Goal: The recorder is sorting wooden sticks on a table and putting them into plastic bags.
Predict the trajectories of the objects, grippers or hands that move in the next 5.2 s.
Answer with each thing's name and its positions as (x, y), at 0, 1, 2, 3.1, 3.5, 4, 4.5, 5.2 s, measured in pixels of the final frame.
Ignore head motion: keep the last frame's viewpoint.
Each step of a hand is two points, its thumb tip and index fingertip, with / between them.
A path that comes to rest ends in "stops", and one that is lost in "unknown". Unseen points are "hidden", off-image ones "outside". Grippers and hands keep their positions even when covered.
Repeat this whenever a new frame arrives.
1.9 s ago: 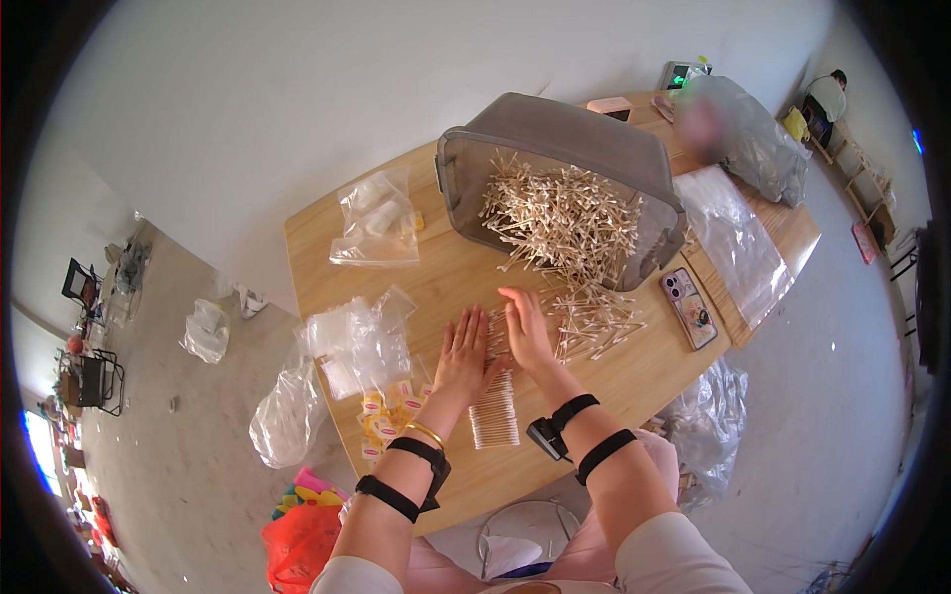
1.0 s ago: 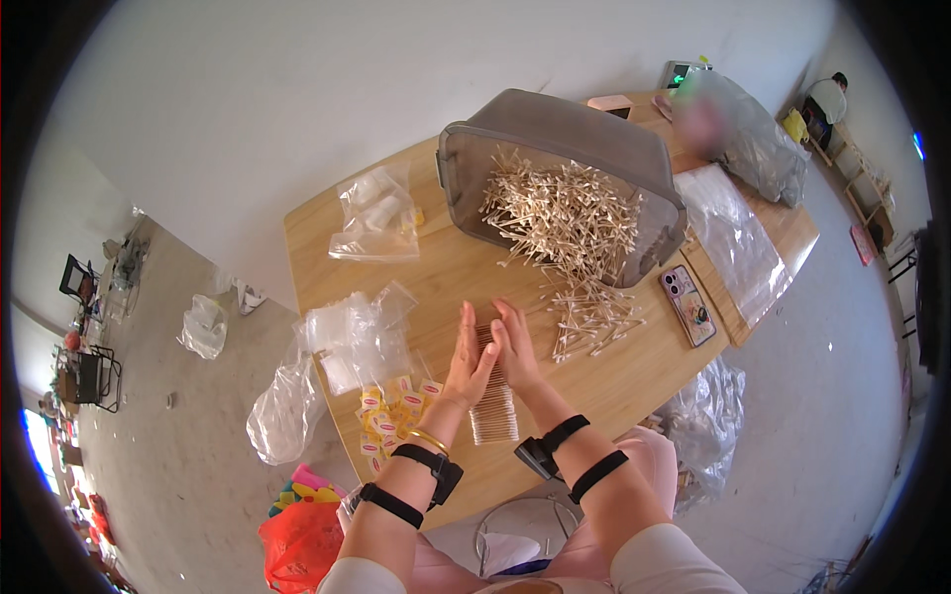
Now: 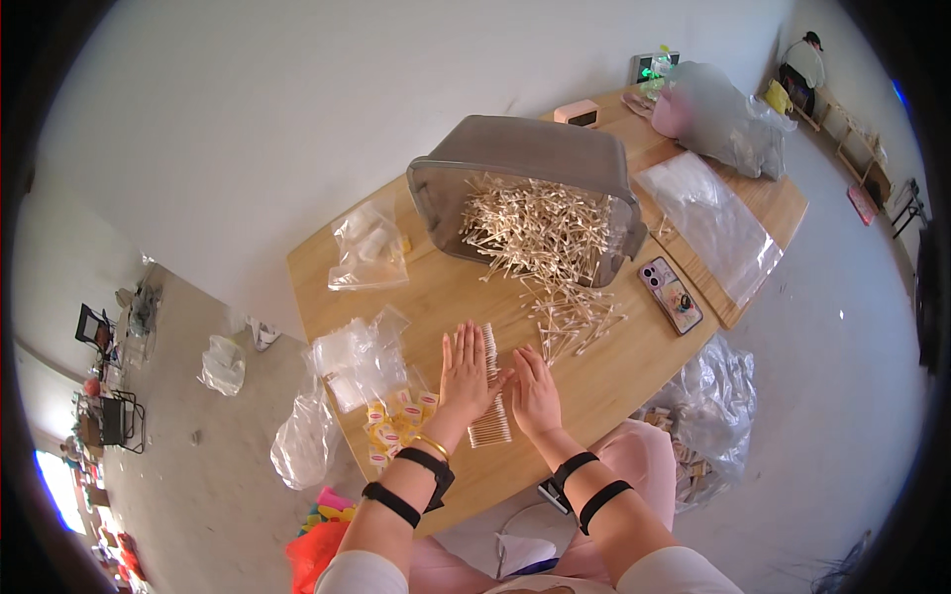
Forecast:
left hand: (509, 370)/(476, 327) (507, 407)/(478, 366) (450, 369)/(430, 343) (463, 447)/(436, 412) (502, 486)/(487, 454) (494, 475)/(469, 443) stops
right hand: (516, 377)/(518, 352) (516, 378)/(513, 353) (511, 374)/(507, 351) (523, 428)/(520, 405) (526, 452)/(521, 425) (526, 460)/(521, 427) (494, 450)/(489, 417) (497, 433)/(492, 409)

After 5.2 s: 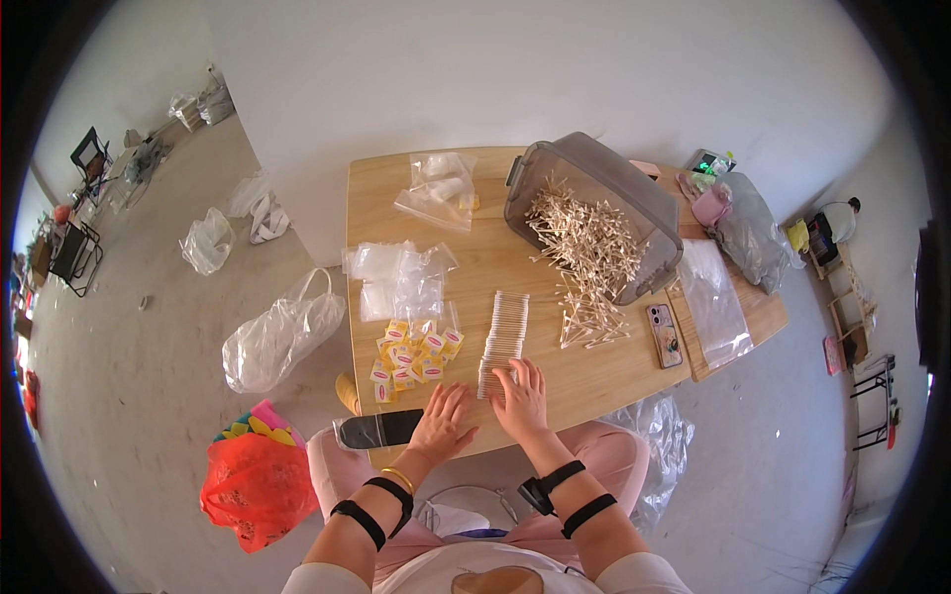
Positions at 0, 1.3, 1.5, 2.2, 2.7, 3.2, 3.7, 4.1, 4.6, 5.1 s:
small bunch of cotton swabs: hidden (497, 392) (499, 397) (496, 402) (497, 407) (485, 403) (479, 403) (480, 403) (441, 419) (440, 417)
small yellow and pink label: hidden hidden hidden hidden hidden hidden hidden hidden (361, 390) (404, 418)
left hand: (478, 428)/(471, 391) (500, 422)/(488, 380) (502, 427)/(489, 384) (495, 438)/(493, 391) (495, 436)/(489, 391) (478, 424)/(460, 380) unknown
right hand: (492, 394)/(498, 370) (509, 397)/(502, 381) (522, 411)/(524, 389) (528, 422)/(534, 403) (501, 433)/(517, 399) (494, 424)/(514, 382) (475, 423)/(497, 383) (465, 427)/(492, 385) (434, 443)/(455, 398) (433, 441)/(454, 396)

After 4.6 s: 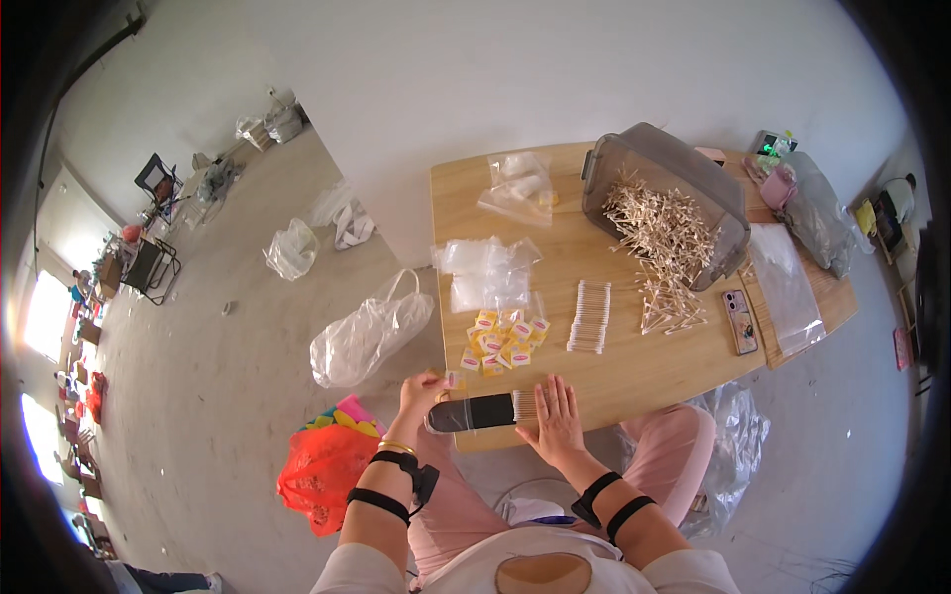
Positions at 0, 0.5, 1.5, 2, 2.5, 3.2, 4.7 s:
small bunch of cotton swabs: (528, 405) (527, 404) hidden hidden hidden (474, 412) (455, 414)
small yellow and pink label: (450, 380) (491, 405) hidden hidden hidden hidden hidden
small clear plastic bag: (449, 417) (449, 417) (449, 417) (458, 409) (470, 413) (459, 413) (449, 415)
left hand: (452, 384)/(432, 374) (488, 394)/(489, 382) (520, 402)/(515, 389) (473, 415)/(459, 415) (466, 410)/(460, 413) (454, 404)/(437, 395) (573, 394)/(561, 359)

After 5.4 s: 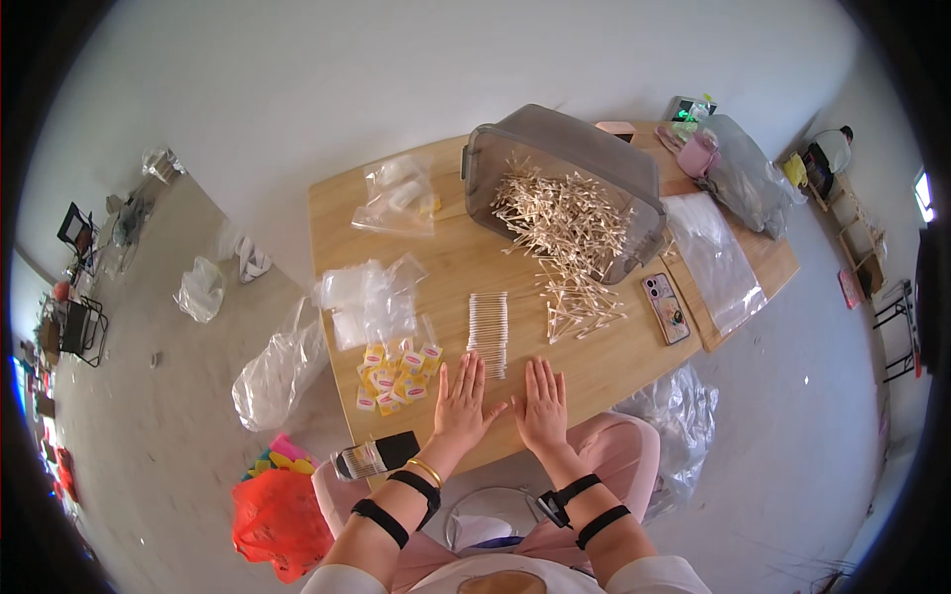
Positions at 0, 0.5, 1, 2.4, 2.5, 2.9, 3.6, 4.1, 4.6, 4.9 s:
small bunch of cotton swabs: hidden hidden hidden (491, 383) (493, 380) (495, 380) (484, 389) (480, 396) (415, 439) (411, 442)
small clear plastic bag: (355, 462) (355, 462) (355, 462) (355, 462) (355, 462) (355, 462) (355, 462) (355, 462) (374, 450) (381, 450)
left hand: (506, 405)/(481, 360) (503, 383)/(479, 344) (499, 374)/(480, 349) unknown

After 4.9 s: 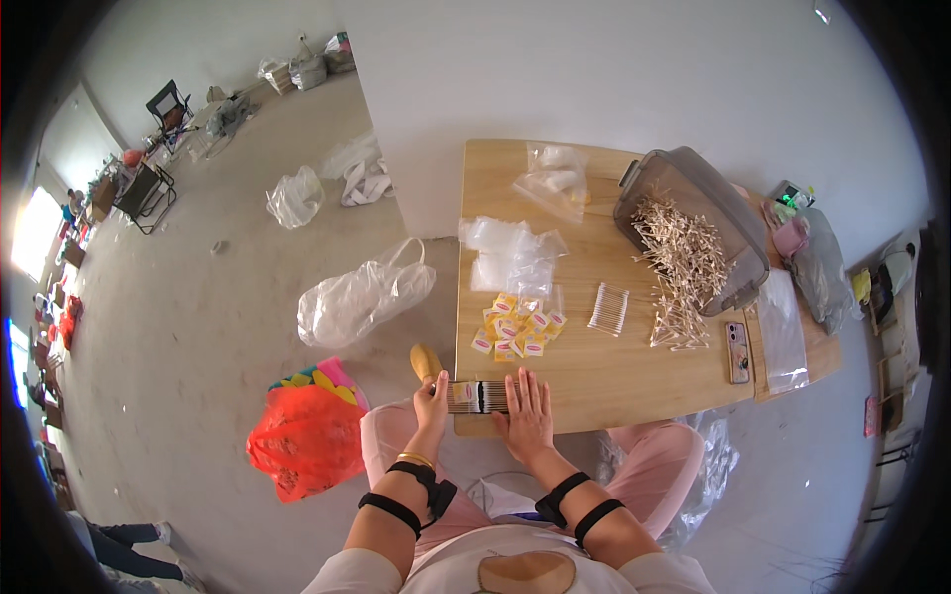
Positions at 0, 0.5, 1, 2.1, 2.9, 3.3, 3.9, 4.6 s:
left hand: (444, 372)/(447, 388) (429, 370)/(440, 388) (437, 374)/(438, 387) (517, 405)/(513, 382) (588, 383)/(583, 340) stops
right hand: (495, 414)/(511, 376) (482, 419)/(506, 377) (461, 420)/(481, 376) (604, 324)/(604, 312) (603, 346)/(598, 334) (608, 320)/(603, 315) (602, 341)/(591, 327) (614, 382)/(620, 357)

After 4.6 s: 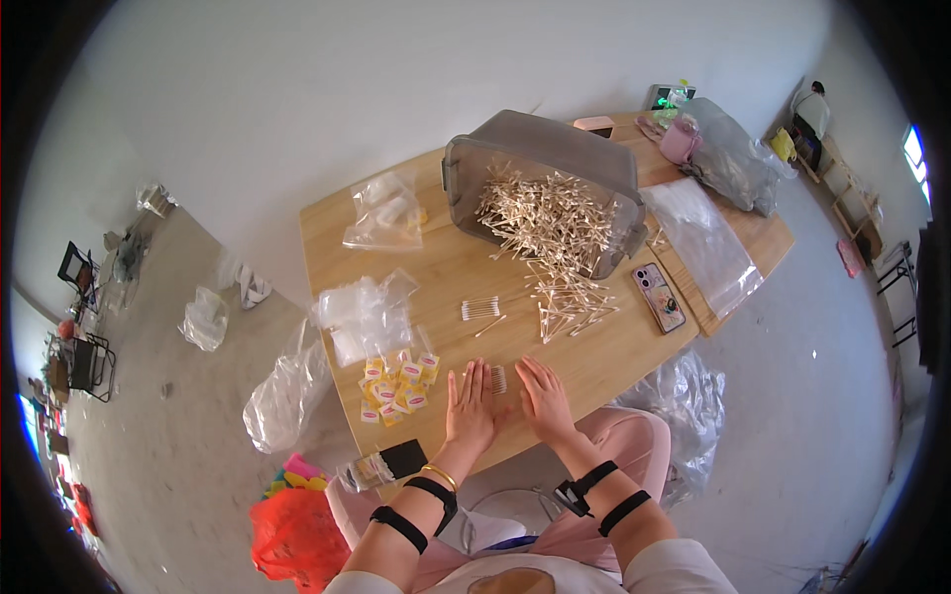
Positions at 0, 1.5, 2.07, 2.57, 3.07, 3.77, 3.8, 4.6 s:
row of wooden cotton swabs: (480, 309) (480, 309) (480, 309) (480, 309) (480, 309) (479, 351) (479, 357) (490, 394)
small bunch of cotton swabs: (493, 380) (415, 448) hidden hidden hidden hidden hidden hidden
left hand: (511, 405)/(483, 365) (347, 456)/(348, 458) (354, 447)/(374, 448) (355, 448)/(372, 453) (326, 463)/(333, 461) (455, 432)/(447, 415) (465, 430)/(455, 408) (502, 423)/(477, 385)
right hand: (526, 392)/(522, 366) (418, 466)/(416, 424) (398, 483)/(396, 439) (399, 487)/(398, 440) (490, 358)/(492, 335) (491, 346)/(490, 344) (491, 353)/(491, 351) (530, 396)/(528, 392)

